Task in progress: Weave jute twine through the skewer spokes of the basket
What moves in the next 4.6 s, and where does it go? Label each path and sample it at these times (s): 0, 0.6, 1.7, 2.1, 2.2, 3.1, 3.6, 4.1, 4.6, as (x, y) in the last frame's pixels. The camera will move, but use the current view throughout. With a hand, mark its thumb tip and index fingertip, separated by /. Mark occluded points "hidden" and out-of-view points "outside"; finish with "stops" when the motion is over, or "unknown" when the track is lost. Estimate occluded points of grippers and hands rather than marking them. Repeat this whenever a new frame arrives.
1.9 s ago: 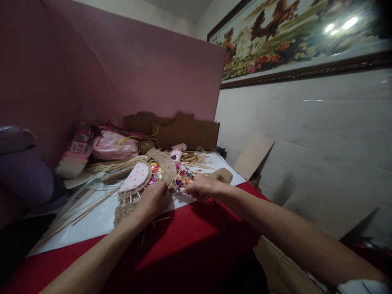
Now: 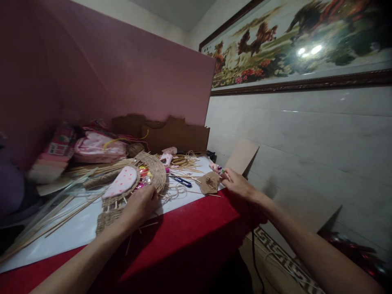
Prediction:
floral hot glue gun: (219, 171) (213, 183) (217, 187) stops
right hand: (220, 178)/(220, 176) (218, 187)/(217, 182) (157, 183)/(155, 187) (159, 188)/(156, 189) (160, 187)/(156, 189) (161, 187)/(157, 189) (162, 188)/(158, 190) (160, 184)/(159, 189) (159, 186)/(159, 189)

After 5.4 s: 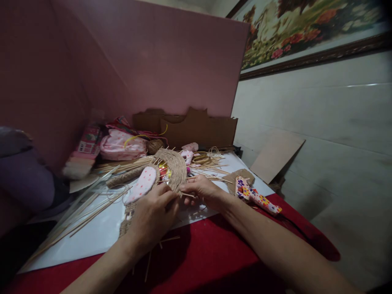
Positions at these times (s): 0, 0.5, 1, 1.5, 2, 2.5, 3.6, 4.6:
fan-shaped jute and skewer weaving: (159, 180) (159, 197) (157, 194) (157, 187) (156, 180) (158, 180) (159, 183) (161, 186)
left hand: (176, 198)/(179, 201) (135, 176)/(134, 171) (140, 176)/(137, 174) (142, 178)/(145, 172) (141, 173)/(143, 169) (143, 174)/(143, 169) (145, 175)/(145, 171) (148, 178)/(148, 172)
right hand: (179, 190)/(181, 194) (181, 187)/(183, 190) (181, 184)/(182, 188) (185, 174)/(184, 186) (181, 177)/(184, 184) (181, 178)/(184, 184) (185, 171)/(188, 183) (183, 180)/(182, 181)

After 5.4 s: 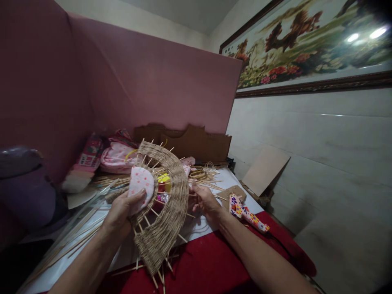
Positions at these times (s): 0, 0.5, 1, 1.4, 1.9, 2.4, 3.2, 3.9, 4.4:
fan-shaped jute and skewer weaving: (161, 203) (161, 204) (161, 205) (159, 201) (161, 201) (166, 206) (171, 207) stops
loose jute twine strand: (200, 225) (200, 213) (201, 217) (196, 240) (195, 245) (197, 252) hidden hidden hidden
right hand: (191, 182)/(185, 195) (199, 179)/(198, 186) (199, 178)/(201, 189) (200, 177)/(202, 185) (195, 181)/(193, 187) (192, 186)/(192, 187) (197, 181)/(197, 181) stops

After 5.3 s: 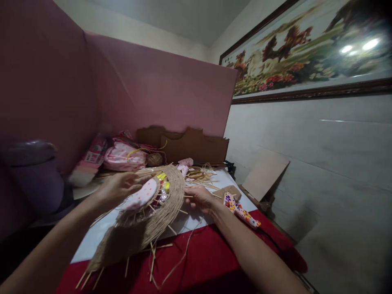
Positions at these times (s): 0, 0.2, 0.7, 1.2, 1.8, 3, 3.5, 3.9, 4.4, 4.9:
fan-shaped jute and skewer weaving: (147, 209) (141, 210) (135, 218) (135, 217) (135, 215) stops
floral hot glue gun: (238, 209) (238, 209) (238, 209) (238, 209) (238, 209) (233, 204) (246, 184) (203, 198) (197, 202) (195, 201)
right hand: (182, 191)/(182, 194) (179, 197)/(180, 200) (177, 201)/(178, 206) (177, 202)/(180, 207) (177, 200)/(179, 205) (236, 211)/(235, 205) (241, 191)/(239, 196) (199, 209)/(201, 218) (192, 212)/(194, 221) (190, 214)/(194, 222)

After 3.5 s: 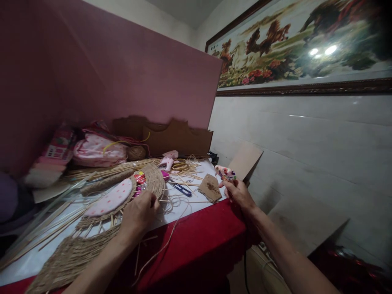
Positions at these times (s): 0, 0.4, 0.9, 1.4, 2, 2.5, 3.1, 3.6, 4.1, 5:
floral hot glue gun: (227, 175) (187, 191) (182, 195) (180, 195) (180, 195) (181, 195) (181, 194) (201, 179) (213, 187) (215, 191)
right hand: (222, 181)/(221, 186) (184, 201)/(186, 210) (177, 205)/(179, 213) (175, 207)/(179, 214) (174, 207)/(179, 216) (176, 207)/(181, 216) (176, 207)/(179, 216) (194, 188)/(199, 197) (212, 189)/(215, 185) (160, 189)/(159, 200)

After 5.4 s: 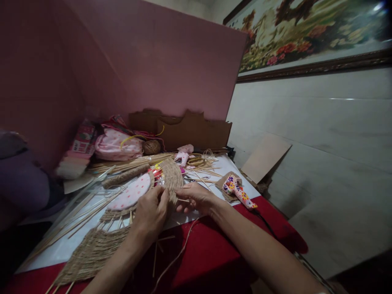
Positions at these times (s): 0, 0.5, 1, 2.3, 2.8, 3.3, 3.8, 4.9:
right hand: (173, 190)/(175, 198) (176, 197)/(181, 199) (178, 198)/(183, 199) (177, 197)/(181, 199) (179, 199)/(183, 199) (183, 202)/(187, 200) (181, 202)/(185, 199) (183, 194)/(184, 195)

